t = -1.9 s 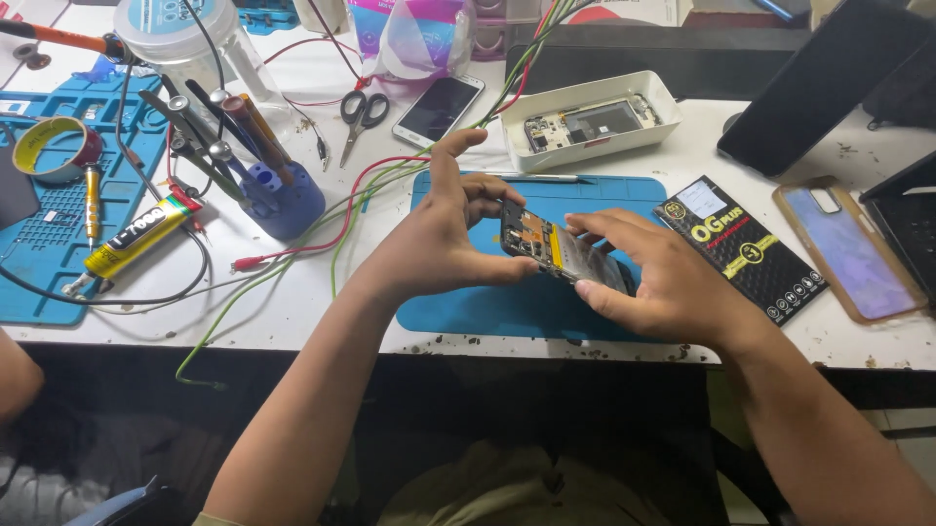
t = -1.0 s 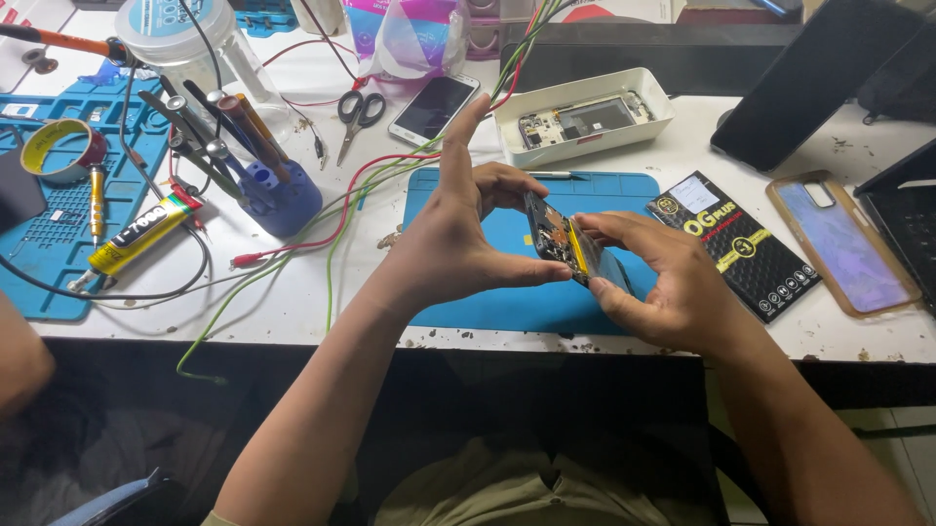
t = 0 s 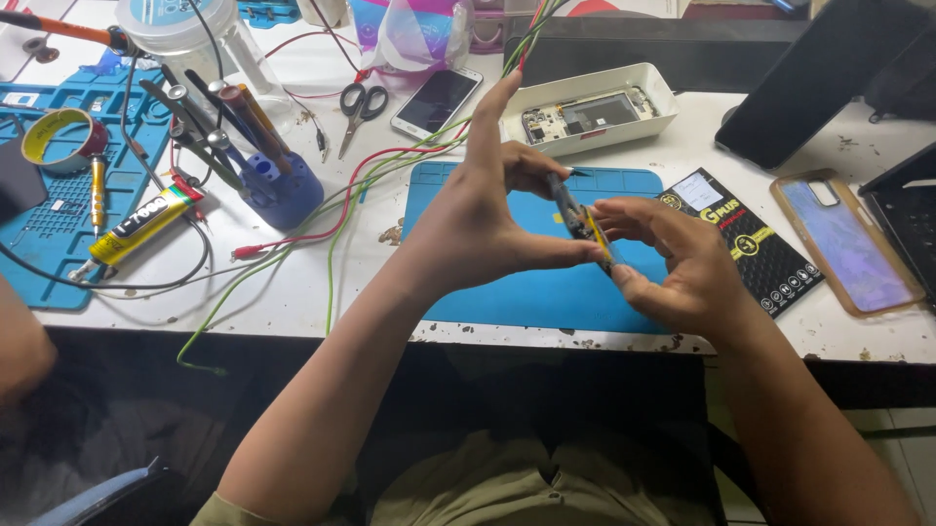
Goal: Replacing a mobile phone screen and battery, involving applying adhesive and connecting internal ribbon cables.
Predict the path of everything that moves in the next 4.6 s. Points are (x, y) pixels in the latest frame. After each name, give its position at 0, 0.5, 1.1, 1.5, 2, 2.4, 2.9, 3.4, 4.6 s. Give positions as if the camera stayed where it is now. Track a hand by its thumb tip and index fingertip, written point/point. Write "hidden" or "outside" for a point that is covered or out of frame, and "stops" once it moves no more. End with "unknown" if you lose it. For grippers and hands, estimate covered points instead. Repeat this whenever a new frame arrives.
black smartphone with open back and OG Plus screen film: (588, 234) (631, 222) (642, 220) (645, 220) (672, 205) (691, 200) stops
left hand: (593, 259)/(518, 74) (668, 197)/(570, 37) (691, 176)/(590, 36) (694, 169)/(591, 31) (742, 152)/outside (770, 144)/outside (774, 147)/outside (777, 147)/outside (779, 147)/outside
right hand: (615, 271)/(601, 208) (665, 235)/(643, 183) (679, 219)/(644, 164) (685, 216)/(642, 160) (710, 198)/(658, 158) (736, 195)/(678, 157) (741, 193)/(680, 158) (745, 195)/(673, 160) (748, 197)/(679, 158)

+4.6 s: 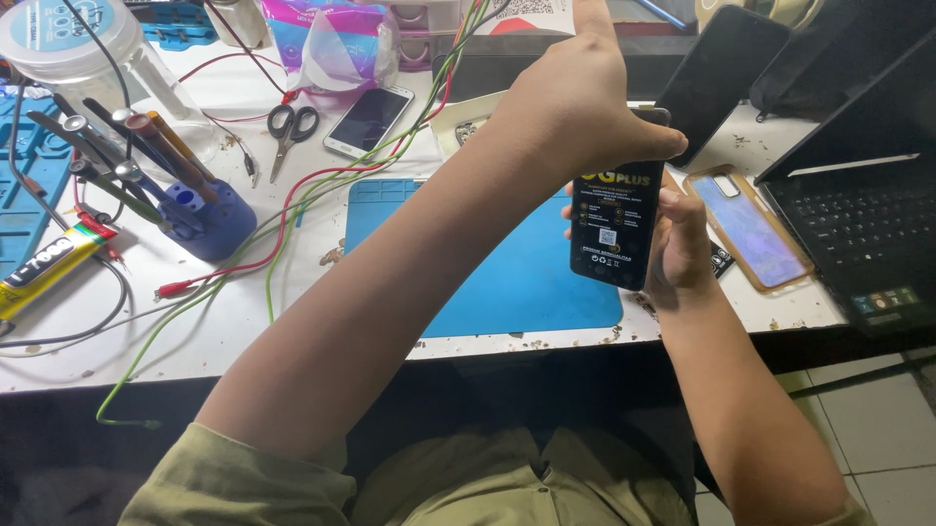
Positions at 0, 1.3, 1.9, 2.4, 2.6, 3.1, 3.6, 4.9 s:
black smartphone with open back and OG Plus screen film: (616, 200) (615, 202) (601, 197) (617, 171) (596, 197) (573, 223) (569, 215) (575, 200)
left hand: (678, 148)/(595, 2) (673, 147)/(592, 12) (654, 147)/(584, 13) (610, 212)/(537, 51) (543, 282)/(556, 137) (564, 271)/(572, 235) (558, 248)/(555, 244) (552, 252)/(570, 179)
right hand: (657, 194)/(598, 163) (655, 193)/(595, 165) (670, 186)/(570, 168) (656, 199)/(602, 155) (581, 256)/(643, 157) (549, 269)/(574, 200) (551, 255)/(569, 195) (561, 257)/(607, 175)

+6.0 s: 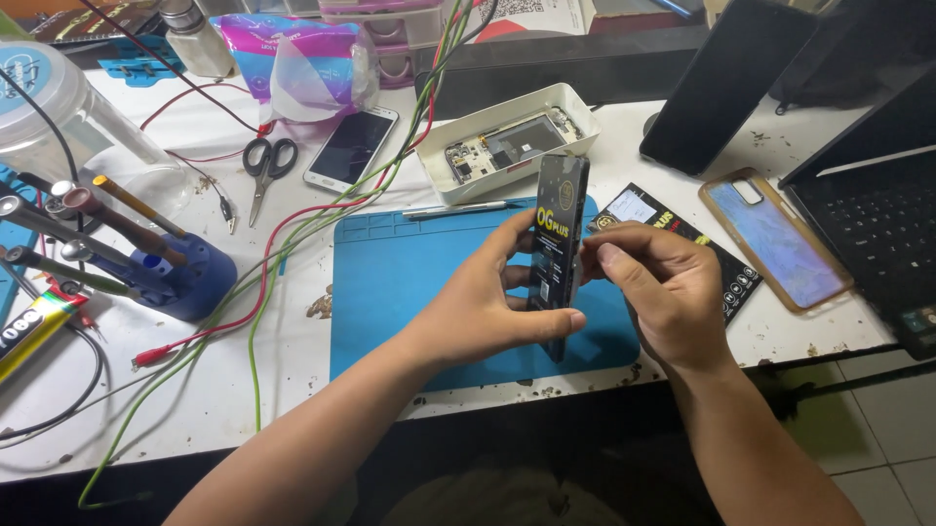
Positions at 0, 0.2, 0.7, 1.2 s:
right hand: (605, 255)/(588, 245) (602, 261)/(591, 257) (598, 271)/(593, 268) (599, 272)/(596, 265)

